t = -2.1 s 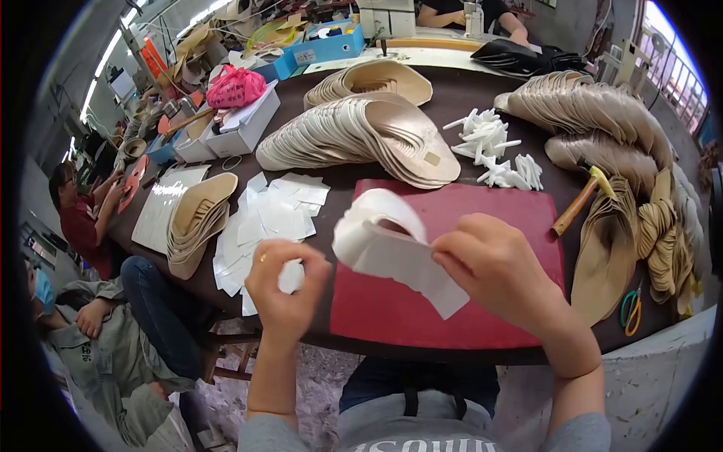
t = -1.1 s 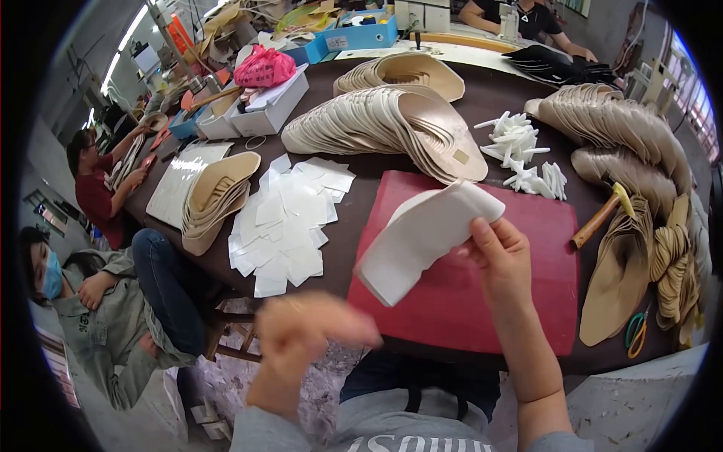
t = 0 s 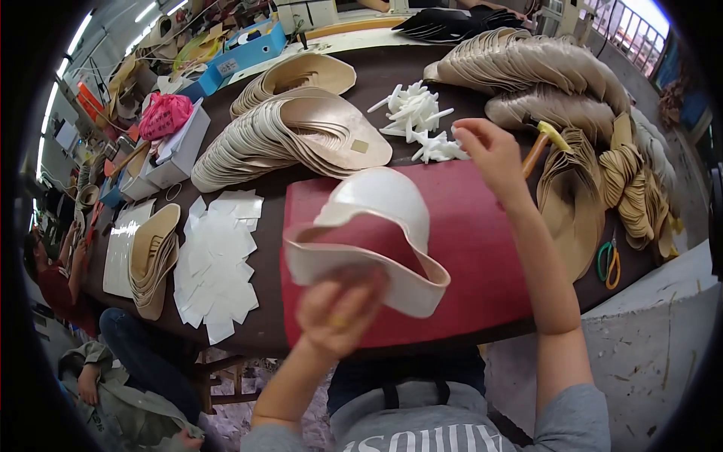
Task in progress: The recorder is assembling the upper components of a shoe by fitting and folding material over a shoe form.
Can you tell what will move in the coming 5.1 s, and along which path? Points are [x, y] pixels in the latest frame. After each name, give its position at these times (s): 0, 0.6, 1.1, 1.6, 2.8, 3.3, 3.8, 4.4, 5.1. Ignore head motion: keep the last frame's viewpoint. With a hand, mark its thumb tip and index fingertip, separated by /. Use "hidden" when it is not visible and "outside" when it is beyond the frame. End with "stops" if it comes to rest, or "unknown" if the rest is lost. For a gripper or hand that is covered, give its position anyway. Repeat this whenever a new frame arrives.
white shoe upper: [371, 237] [413, 301] [388, 330] [387, 272] [387, 272] [420, 263] [417, 269] [411, 266] [400, 271]
white foam strip: hidden hidden hidden hidden [504, 148] [431, 313] [430, 284] [433, 273] [423, 280]
left hand: [376, 296]/[368, 275] [368, 372]/[369, 359] [363, 433]/[358, 427] [383, 170]/[393, 149] [445, 142]/[431, 103] [404, 298]/[413, 275] [405, 299]/[428, 276] [419, 295]/[427, 270] [388, 303]/[393, 281]
right hand: [460, 137]/[457, 126] [465, 165]/[471, 162] [455, 190]/[464, 185] [435, 167]/[440, 167] [516, 162]/[508, 149] [444, 317]/[448, 293] [439, 289]/[446, 272] [462, 263]/[473, 244] [427, 278]/[434, 263]

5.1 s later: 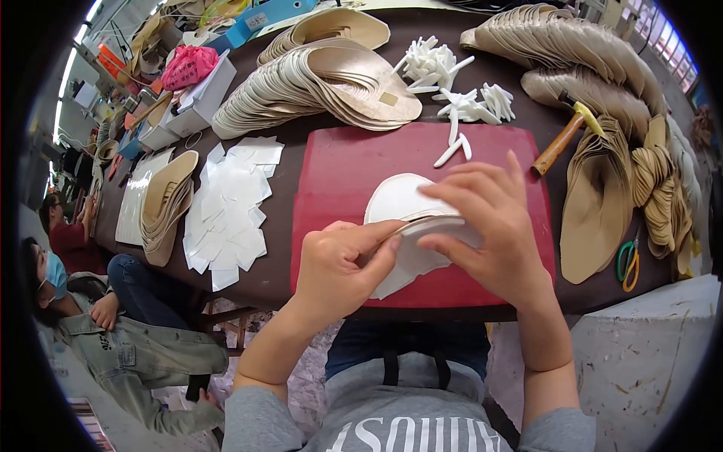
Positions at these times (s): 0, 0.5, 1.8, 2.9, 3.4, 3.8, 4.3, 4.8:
white shoe upper: [409, 226] [399, 211] [409, 211] [409, 151] [409, 151] [409, 151] [409, 151] [382, 223]
tan shoe lining: [596, 203] [596, 203] [596, 203] [591, 222] [418, 233] [416, 235] stops
white foam strip: [429, 224] [392, 218] hidden hidden hidden hidden hidden hidden
left hand: [387, 247]/[396, 223] [362, 252]/[373, 238] [443, 282]/[455, 236] [579, 206]/[570, 203] [389, 242]/[378, 220] [390, 246]/[379, 229] [376, 250]/[360, 231] [436, 311]/[441, 278]
right hand: [434, 221]/[443, 204] [418, 224]/[422, 206] [585, 235]/[592, 224] [625, 243]/[627, 240] [459, 237]/[458, 218] [456, 238]/[455, 226] [461, 245]/[458, 230] [462, 234]/[456, 221]

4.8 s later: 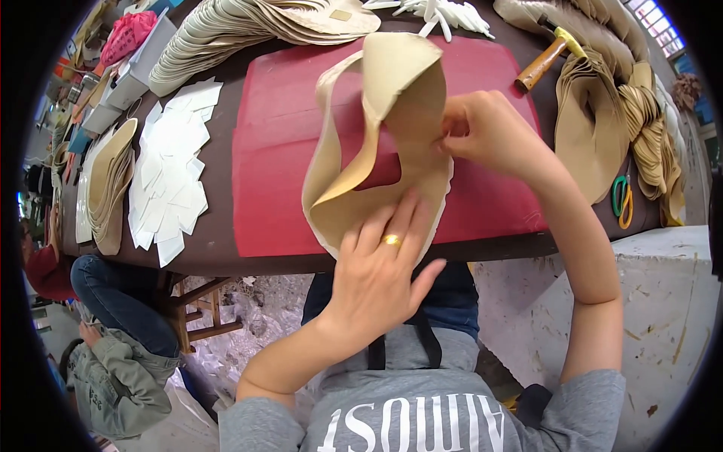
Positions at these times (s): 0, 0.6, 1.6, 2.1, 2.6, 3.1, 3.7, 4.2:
white shoe upper: [328, 147] [316, 170] [276, 140] [373, 119] [389, 118] [418, 70] [460, 89] [446, 44]
tan shoe lining: [384, 169] [359, 157] [349, 154] [421, 91] [430, 83] [492, 80] [486, 114] [528, 45]
left hand: [422, 266]/[424, 213] [418, 210]/[420, 161] [425, 188]/[421, 152] [441, 160]/[424, 130] [449, 145]/[441, 125] [453, 131]/[450, 130] [458, 145]/[460, 122] [477, 115]/[477, 106]
right hand: [447, 148]/[436, 130] [436, 119]/[430, 110] [462, 129]/[462, 121] [464, 105]/[461, 94] [476, 98]/[479, 92] [490, 114]/[508, 112] [505, 114]/[517, 116] [512, 109]/[526, 123]

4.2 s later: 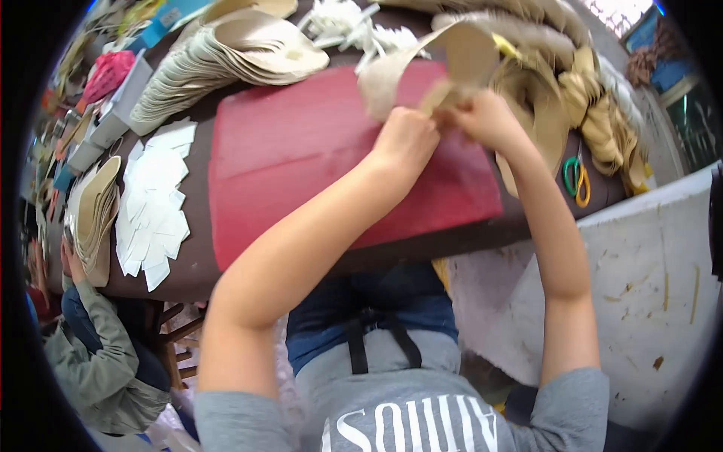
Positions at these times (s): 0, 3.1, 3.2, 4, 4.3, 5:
white shoe upper: [390, 73] [231, 123] [237, 130] [48, 156] hidden hidden
tan shoe lining: [458, 62] [318, 118] [326, 119] [72, 137] [96, 209] [97, 215]
white shoe upper: hidden hidden hidden [230, 47] [230, 47] outside
left hand: [415, 129]/[415, 121] [274, 225]/[275, 207] [276, 235]/[275, 220] [65, 235]/[65, 224] [84, 218]/[80, 227] [205, 78]/[211, 51]
right hand: [443, 119]/[459, 128] [342, 201]/[334, 193] [345, 210]/[338, 201] [306, 188]/[292, 172] [277, 107]/[271, 91] outside

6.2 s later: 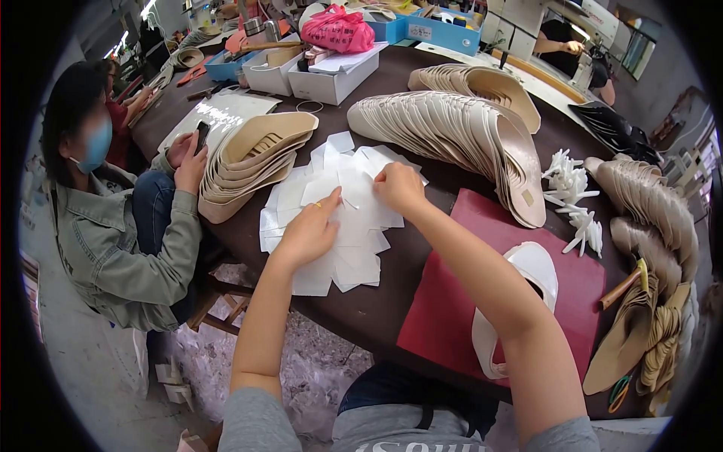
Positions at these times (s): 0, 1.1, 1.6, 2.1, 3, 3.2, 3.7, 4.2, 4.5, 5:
white shoe upper: [522, 294] [522, 294] [567, 267] [572, 259] [581, 302] [566, 304] [553, 291] [562, 295] [540, 311] [584, 310]
white square reinforcement patch: hidden [549, 330] [636, 301] [637, 291] [622, 290] [608, 289] [596, 283] [589, 318] [566, 327] hidden
small white rectangular patch: hidden [548, 378] [593, 337] [595, 334] hidden hidden hidden hidden hidden hidden
left hand: [336, 231]/[337, 194] [508, 367]/[517, 339] [586, 330]/[600, 302] [599, 322]/[606, 296] [613, 318]/[609, 318] [604, 310]/[599, 307] [603, 302]/[606, 277] [586, 315]/[593, 301] [571, 326]/[568, 315] [545, 451]/[563, 439]
right hand: [378, 190]/[380, 188] [555, 372]/[548, 373] [608, 332]/[629, 318] [613, 323]/[630, 302] [633, 299]/[636, 286] [621, 314]/[619, 308] [604, 324]/[605, 320] [623, 320]/[621, 317] [604, 308]/[592, 311] [639, 316]/[632, 306]

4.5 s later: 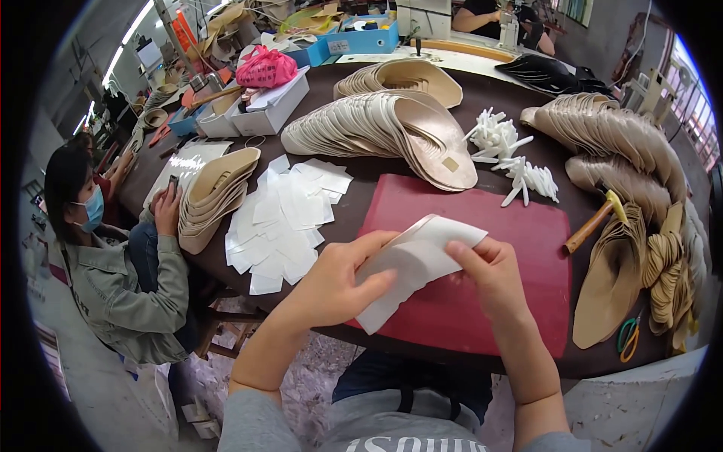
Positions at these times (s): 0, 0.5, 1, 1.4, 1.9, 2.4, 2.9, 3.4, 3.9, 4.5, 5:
white shoe upper: [416, 262] [460, 253] [377, 286] [394, 299] [435, 241] [471, 244] [485, 255] [485, 255] [480, 243] [499, 266] [500, 257]
white foam strip: hidden hidden hidden hidden hidden hidden hidden [555, 169] [555, 268] [523, 255] [530, 249]
left hand: [394, 262]/[401, 253] [368, 390]/[392, 381] [422, 250]/[423, 240] [446, 253]/[439, 233] [440, 242]/[443, 223] [457, 263]/[479, 245] [516, 216]/[519, 202] [531, 189]/[527, 183] [481, 265]/[489, 248] [507, 260]/[521, 250] [514, 260]/[519, 248]
right hand: [458, 243]/[449, 249] [502, 241]/[491, 232] [473, 263]/[467, 259] [482, 255]/[474, 252] [559, 176]/[552, 178] [534, 197]/[526, 192] [541, 185]/[541, 178] [552, 181]/[552, 177] [561, 268]/[564, 251] [530, 261]/[540, 251] [537, 256]/[549, 246]

